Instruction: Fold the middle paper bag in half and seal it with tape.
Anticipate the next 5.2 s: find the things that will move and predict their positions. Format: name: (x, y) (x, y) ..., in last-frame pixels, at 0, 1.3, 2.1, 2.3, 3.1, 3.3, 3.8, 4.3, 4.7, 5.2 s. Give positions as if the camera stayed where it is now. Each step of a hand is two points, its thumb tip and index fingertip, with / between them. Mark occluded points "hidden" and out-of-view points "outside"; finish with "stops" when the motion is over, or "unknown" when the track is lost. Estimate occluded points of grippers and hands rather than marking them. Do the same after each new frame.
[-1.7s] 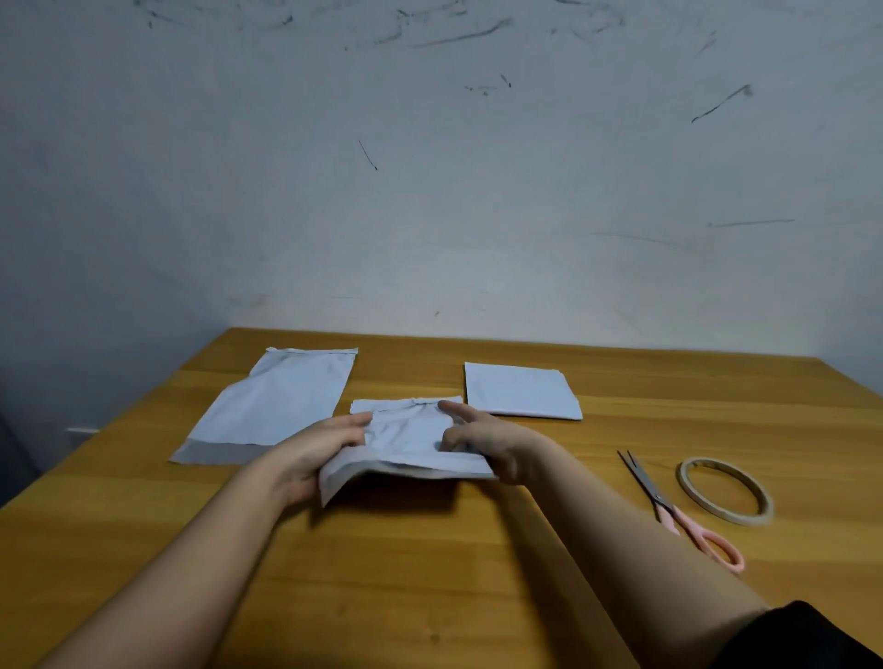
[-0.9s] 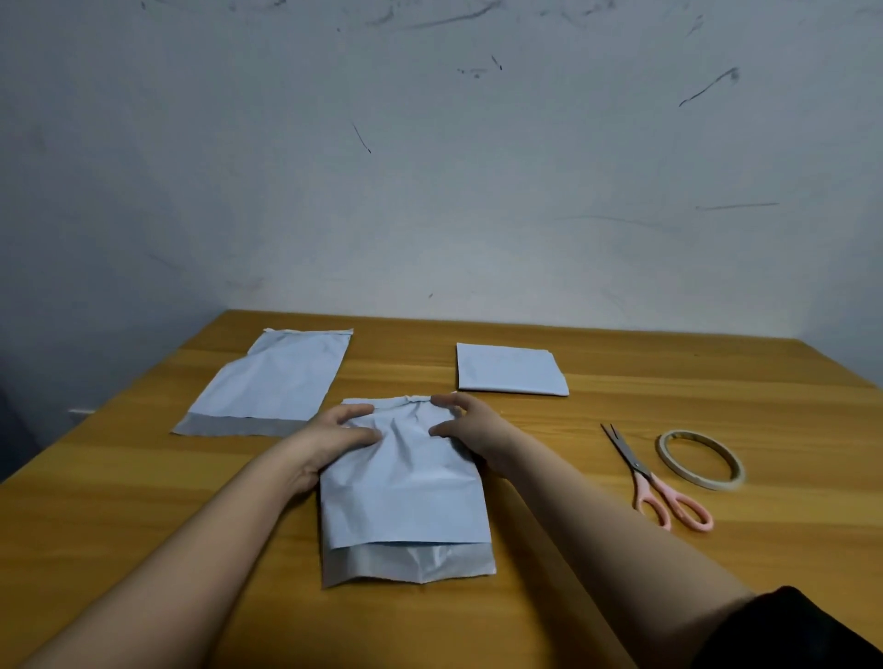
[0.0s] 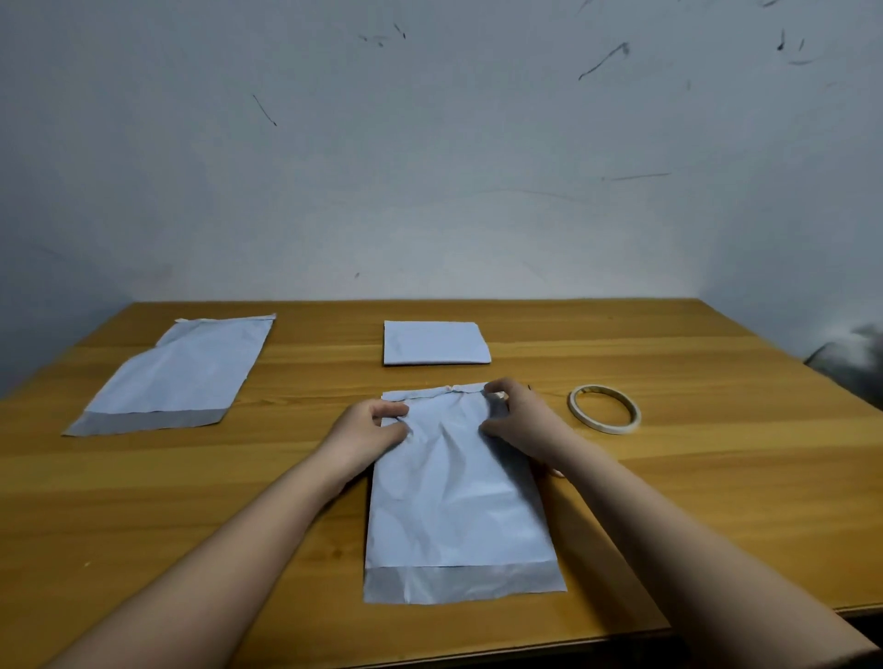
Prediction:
white paper bag with gray flap: (455, 490) (451, 492) (447, 495) (447, 492) (443, 472) (445, 461) (442, 410) (438, 412) (437, 424) (443, 432)
left hand: (407, 424)/(411, 406) (435, 492)/(444, 428) (433, 631)/(448, 514) (422, 627)/(443, 519) (396, 507)/(396, 507) (391, 484)/(409, 486) (389, 442)/(394, 425) (387, 427)/(380, 432) (386, 431)/(383, 412) (394, 421)/(374, 377)
right hand: (486, 419)/(486, 385) (462, 480)/(461, 429) (475, 610)/(459, 518) (477, 590)/(473, 557) (509, 590)/(487, 486) (511, 516)/(499, 466) (491, 406)/(488, 410) (489, 398)/(506, 415) (486, 405)/(502, 419) (492, 402)/(511, 363)

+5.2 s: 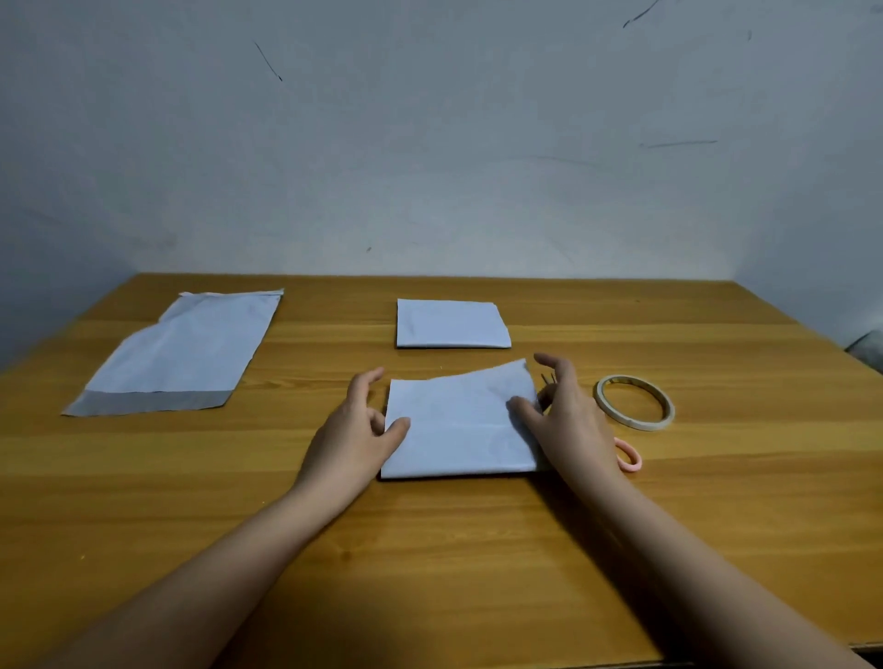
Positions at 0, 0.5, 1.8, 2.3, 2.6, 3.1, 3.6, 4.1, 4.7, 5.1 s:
left hand: (408, 412)/(387, 363) (402, 406)/(417, 392) (413, 405)/(406, 389) (466, 431)/(465, 375) (446, 423)/(444, 374) (438, 417)/(444, 384) (432, 395)/(432, 376) (439, 400)/(443, 376) (430, 390)/(427, 385) (402, 411)/(417, 398)
right hand: (515, 394)/(537, 351) (520, 389)/(509, 383) (517, 384)/(518, 385) (475, 419)/(462, 375) (473, 414)/(480, 370) (482, 415)/(486, 376) (476, 390)/(477, 369) (466, 400)/(468, 385) (480, 395)/(486, 385) (493, 404)/(490, 399)

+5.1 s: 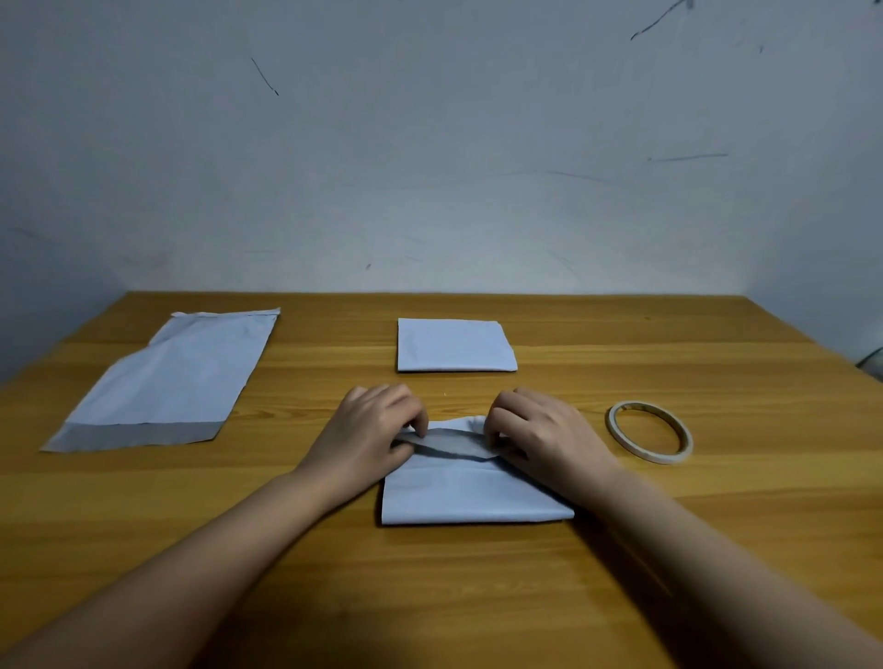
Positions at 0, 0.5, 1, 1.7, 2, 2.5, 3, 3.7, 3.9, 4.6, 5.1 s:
left hand: (403, 445)/(419, 432) (398, 443)/(429, 421) (390, 456)/(413, 450) (393, 438)/(428, 435) (435, 450)/(441, 429) (408, 431)/(422, 423) (398, 453)/(421, 443) (487, 480)/(463, 413) (483, 497)/(474, 417) (461, 510)/(435, 421) (455, 506)/(419, 405)
right hand: (500, 437)/(497, 433) (518, 437)/(500, 425) (519, 451)/(503, 443) (531, 440)/(509, 439) (495, 457)/(491, 440) (508, 421)/(501, 415) (515, 438)/(505, 440) (489, 457)/(482, 436) (486, 468)/(488, 457) (470, 485)/(478, 418) (483, 485)/(488, 410)

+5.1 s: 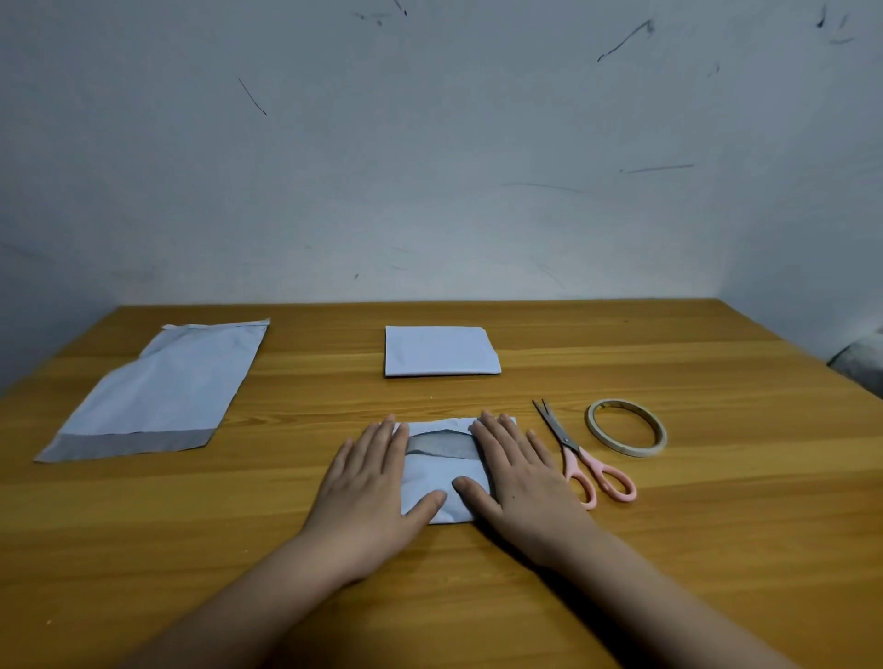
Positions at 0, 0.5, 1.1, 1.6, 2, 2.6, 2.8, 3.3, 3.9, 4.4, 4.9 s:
thin roll of tape: (626, 428) (626, 428) (626, 428) (626, 428) (626, 428) (626, 428) (626, 428) (625, 429) (614, 395) (539, 370) (518, 366)
left hand: (438, 496)/(405, 406) (449, 451)/(440, 412) (451, 474)/(451, 434) (468, 493)/(455, 440) (467, 519)/(441, 480) (447, 413)/(459, 392) (445, 392)/(461, 378) (541, 389)/(557, 386) (566, 400)/(582, 388) (531, 358)/(529, 360) (498, 355)/(504, 341)
right hand: (465, 477)/(471, 409) (468, 448)/(462, 411) (478, 451)/(480, 452) (471, 463)/(461, 438) (469, 479)/(465, 458) (491, 435)/(484, 396) (524, 423)/(512, 383) (599, 424)/(609, 404) (614, 407)/(612, 400) (555, 360)/(545, 351) (517, 363)/(513, 344)

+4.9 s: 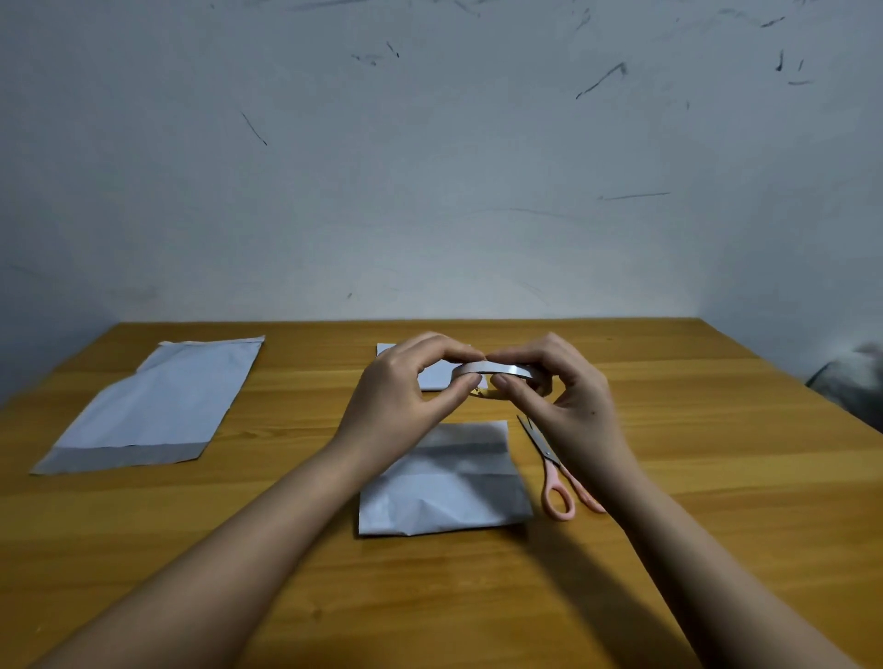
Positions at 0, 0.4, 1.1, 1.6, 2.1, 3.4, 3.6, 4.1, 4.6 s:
thin roll of tape: (495, 379) (494, 378) (511, 411) (500, 397) (509, 391) (527, 417) (527, 420) (532, 414) (512, 412)
left hand: (476, 369)/(482, 356) (473, 363)/(481, 350) (485, 394)/(485, 358) (475, 378)/(480, 370) (470, 364)/(480, 362) (450, 381)/(439, 370) (451, 380)/(441, 370) (404, 430)/(415, 418) (405, 476)/(424, 460)
right hand: (494, 376)/(491, 359) (503, 371)/(514, 355) (504, 385)/(487, 355) (498, 380)/(494, 377) (501, 373)/(498, 367) (497, 391)/(487, 386) (498, 394)/(492, 392) (501, 383)/(498, 382) (475, 381)/(480, 387)

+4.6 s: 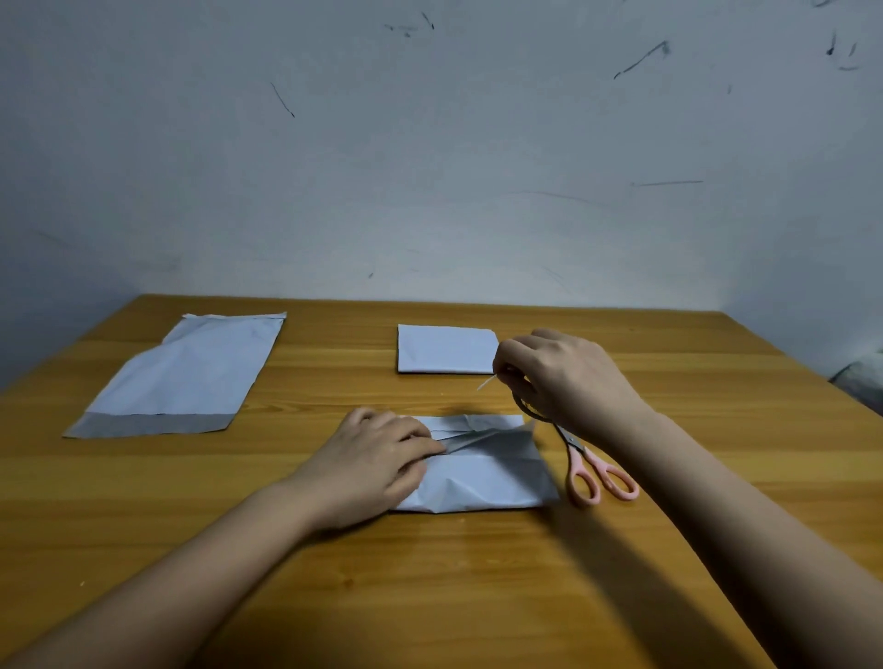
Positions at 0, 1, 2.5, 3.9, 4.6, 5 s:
thin roll of tape: (546, 396) hidden (488, 474) (481, 480) stops
left hand: (435, 455)/(450, 441) (424, 487)/(425, 463) (390, 456)/(389, 437) (404, 429)/(400, 427) (406, 448)/(405, 447) (403, 450)/(404, 451)
right hand: (506, 364)/(511, 370) (472, 410)/(468, 416) (433, 440)/(426, 439) (426, 437)/(422, 434) (429, 443)/(425, 443) (428, 439)/(424, 443)

